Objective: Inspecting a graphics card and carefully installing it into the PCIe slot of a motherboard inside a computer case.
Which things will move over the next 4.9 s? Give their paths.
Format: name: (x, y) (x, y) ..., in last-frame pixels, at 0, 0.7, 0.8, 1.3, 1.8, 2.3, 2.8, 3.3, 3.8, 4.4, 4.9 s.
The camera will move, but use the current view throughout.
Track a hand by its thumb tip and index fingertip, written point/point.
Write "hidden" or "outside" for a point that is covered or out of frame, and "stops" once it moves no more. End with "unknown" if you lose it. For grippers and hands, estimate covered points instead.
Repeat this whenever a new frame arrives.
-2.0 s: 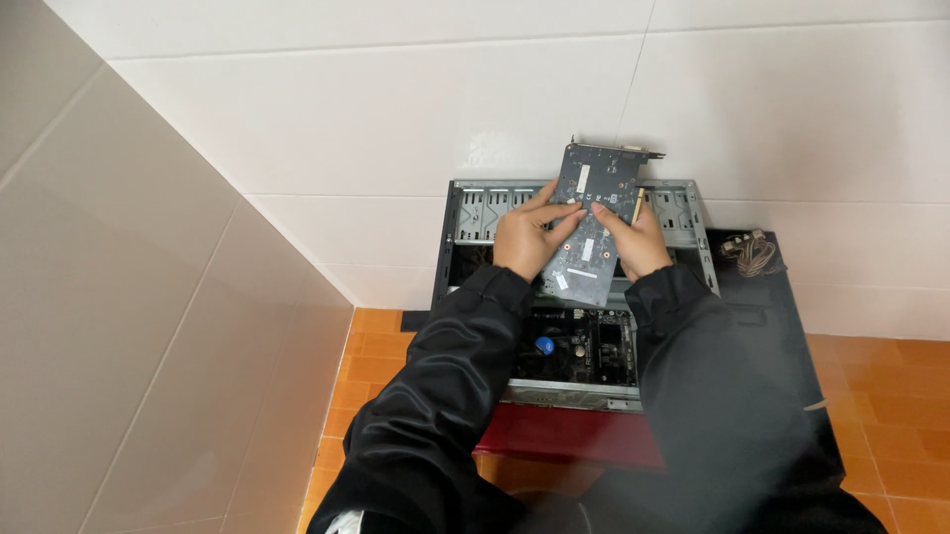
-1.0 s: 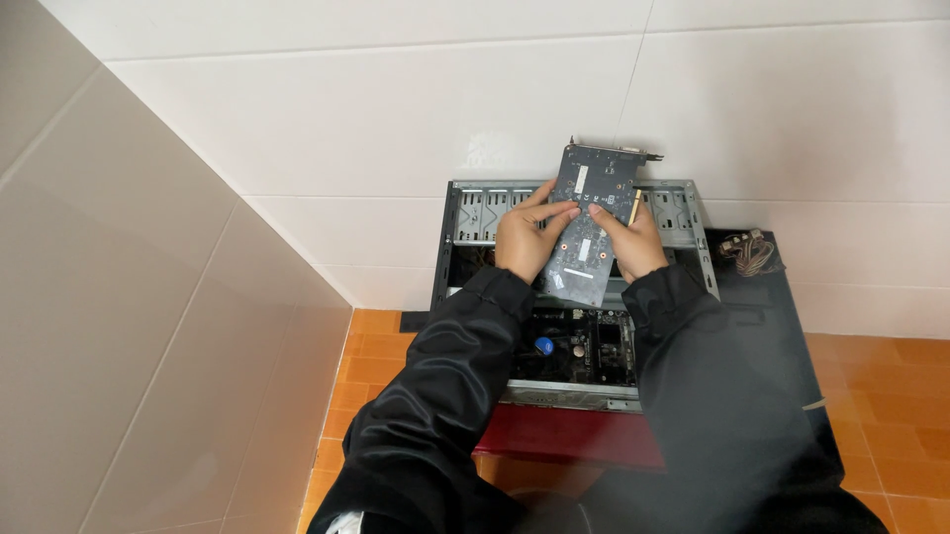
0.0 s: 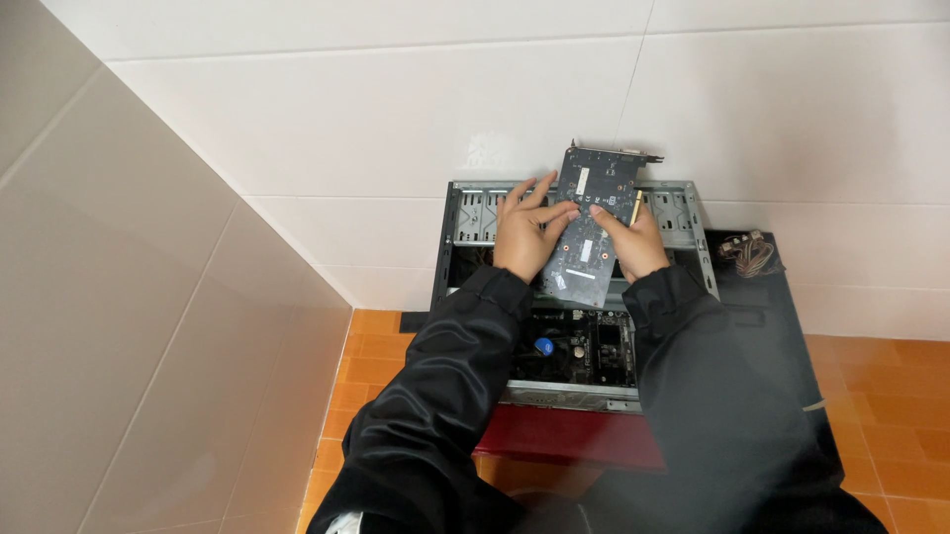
graphics card with black board and white fan shroud: (592, 224) (586, 230) (586, 231) (583, 236) (591, 221) (606, 196) (607, 190) (601, 193) stops
right hand: (596, 203)/(609, 203) (588, 208)/(602, 209) (588, 212)/(601, 210) (581, 217)/(594, 213) (592, 205)/(608, 200) (594, 208)/(630, 181) (589, 213)/(620, 188) (583, 210)/(608, 201) (579, 212)/(610, 210) (578, 212)/(612, 209) (580, 214)/(610, 199)

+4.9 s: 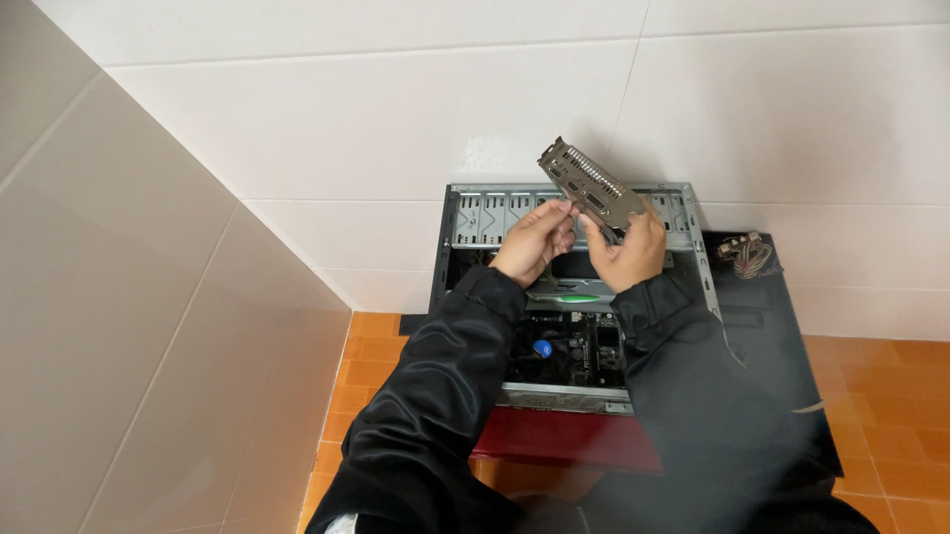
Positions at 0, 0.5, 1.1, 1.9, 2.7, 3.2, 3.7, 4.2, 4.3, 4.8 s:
graphics card with black board and white fan shroud: (597, 194) (600, 194) (601, 194) (596, 193) (599, 193) (574, 199) (557, 207) stops
left hand: (565, 204)/(574, 208) (570, 209)/(574, 212) (571, 211)/(572, 209) (565, 204)/(577, 210) (569, 203)/(579, 211) (559, 208)/(575, 217) (555, 215)/(575, 214) (549, 223)/(564, 218) (549, 224)/(564, 219) (555, 236)/(560, 226)
right hand: (582, 215)/(613, 201) (580, 215)/(613, 205) (589, 211)/(616, 199) (584, 217)/(612, 201) (584, 214)/(614, 197) (582, 225)/(598, 192) (573, 229)/(577, 197) (567, 233)/(573, 197) (568, 232)/(574, 196) (560, 246)/(562, 187)

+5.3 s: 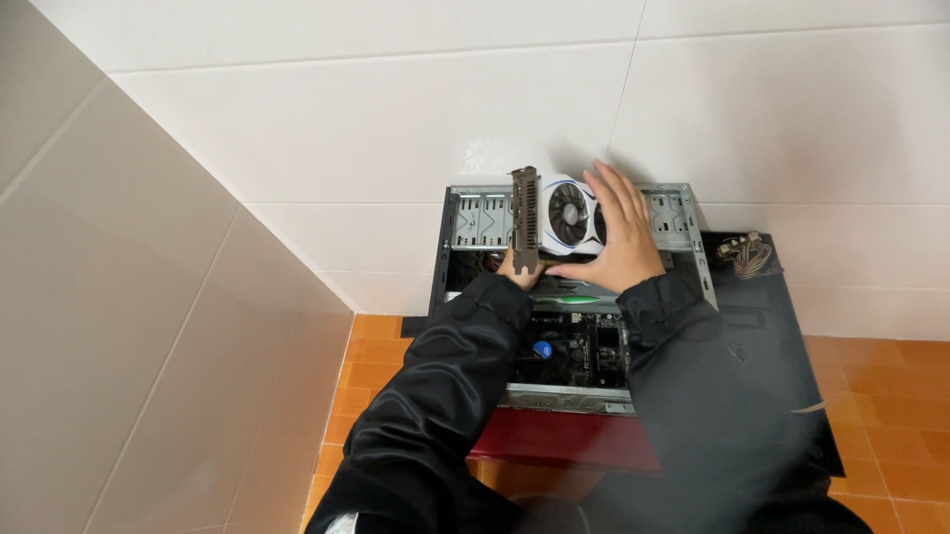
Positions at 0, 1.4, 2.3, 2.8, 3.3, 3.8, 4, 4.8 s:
graphics card with black board and white fan shroud: (564, 217) (569, 229) (594, 210) (596, 210) (598, 209) (583, 213) (585, 214) (593, 223)
left hand: (564, 243)/(557, 222) (565, 204)/(568, 180) (565, 204)/(566, 212) (566, 200)/(566, 213) (569, 201)/(575, 218) (557, 199)/(559, 223) (557, 201)/(558, 224) (556, 200)/(554, 211)
right hand: (551, 265)/(585, 172) (554, 277)/(593, 179) (566, 264)/(591, 198) (574, 249)/(589, 197) (567, 261)/(592, 199) (556, 255)/(581, 198) (555, 251)/(577, 198) (587, 208)/(592, 198)

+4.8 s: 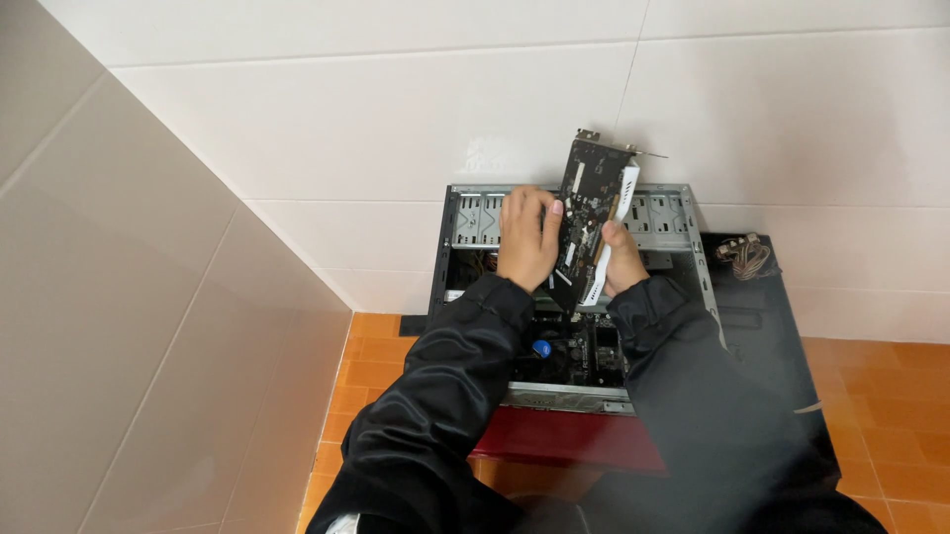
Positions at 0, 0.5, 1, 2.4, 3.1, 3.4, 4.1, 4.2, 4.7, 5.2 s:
graphics card with black board and white fan shroud: (594, 223) (609, 220) (584, 173) (606, 181) (608, 181) (608, 181) (616, 174) (615, 174) (585, 175) (573, 182)
left hand: (556, 200)/(554, 210) (586, 228)/(590, 229) (578, 207)/(548, 180) (588, 228)/(570, 190) (589, 228)/(571, 192) (588, 228)/(571, 192) (596, 224)/(575, 190) (594, 224)/(572, 190) (575, 213)/(549, 184) (563, 203)/(556, 183)
right hand: (588, 208)/(592, 198) (662, 198)/(634, 187) (613, 209)/(618, 211) (603, 211)/(600, 212) (604, 214)/(604, 216) (604, 212)/(603, 220) (609, 216)/(602, 217) (609, 215)/(601, 215) (641, 197)/(635, 211) (650, 184)/(630, 193)

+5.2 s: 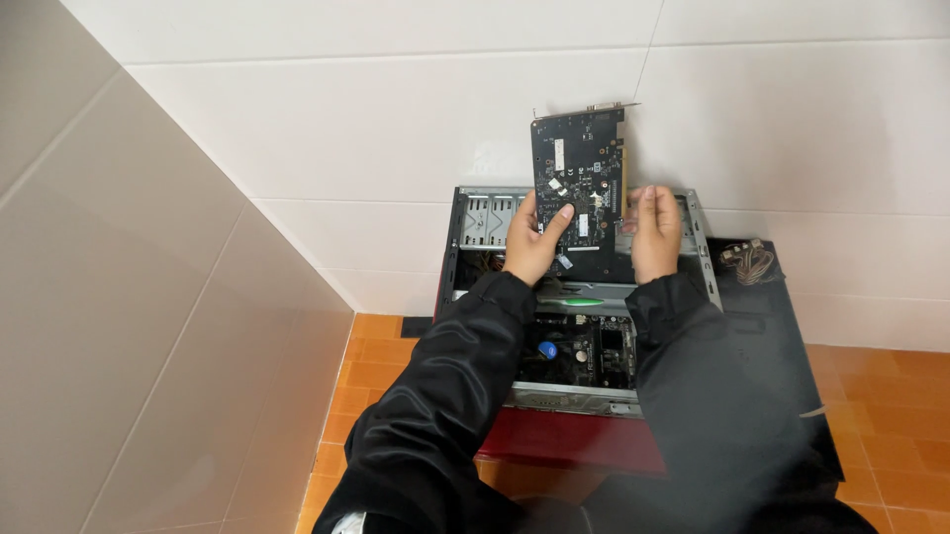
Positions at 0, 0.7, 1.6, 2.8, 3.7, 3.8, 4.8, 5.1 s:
graphics card with black board and white fan shroud: (579, 185) (594, 194) (647, 175) (687, 173) (671, 176) (667, 177) (627, 188) (634, 183)
left hand: (569, 207)/(562, 187) (580, 206)/(571, 187) (574, 231)/(579, 219) (476, 213)/(471, 210) (452, 231)/(457, 234) (452, 232)/(456, 234) (553, 197)/(553, 191) (565, 204)/(569, 194)
right hand: (655, 189)/(635, 198) (613, 206)/(609, 205) (675, 187)/(659, 184) (706, 193)/(689, 179) (694, 194)/(682, 183) (689, 195)/(681, 186) (599, 214)/(621, 198) (601, 210)/(632, 194)

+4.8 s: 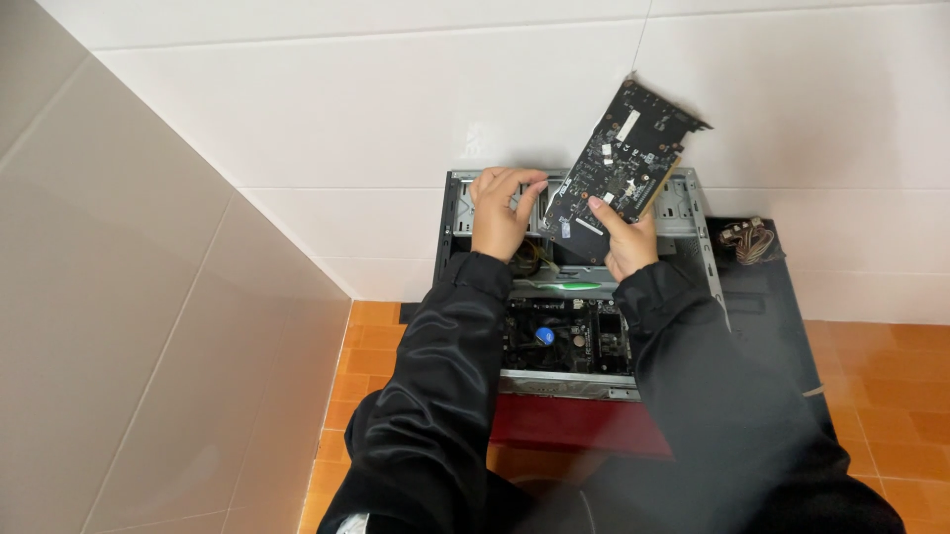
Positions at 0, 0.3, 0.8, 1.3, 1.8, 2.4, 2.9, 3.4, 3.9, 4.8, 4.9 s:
graphics card with black board and white fan shroud: (620, 171) (628, 165) (621, 171) (608, 175) (613, 175) (607, 181) (605, 181) (604, 182) (609, 179) stops
left hand: (544, 183)/(544, 176) (556, 189)/(560, 179) (576, 206)/(576, 199) (574, 206)/(565, 198) (571, 201)/(566, 194) (575, 205)/(550, 170) (577, 206)/(561, 179) (575, 207)/(559, 180) (574, 204)/(549, 180) (573, 201)/(570, 192) (573, 200)/(569, 190)
right hand: (592, 198)/(615, 181) (594, 194)/(625, 177) (583, 200)/(620, 184) (582, 200)/(617, 178) (578, 201)/(610, 181) (579, 207)/(598, 190) (578, 205)/(595, 188) (573, 211)/(591, 193) (575, 210)/(595, 192) (579, 202)/(600, 193) (579, 202)/(601, 192)

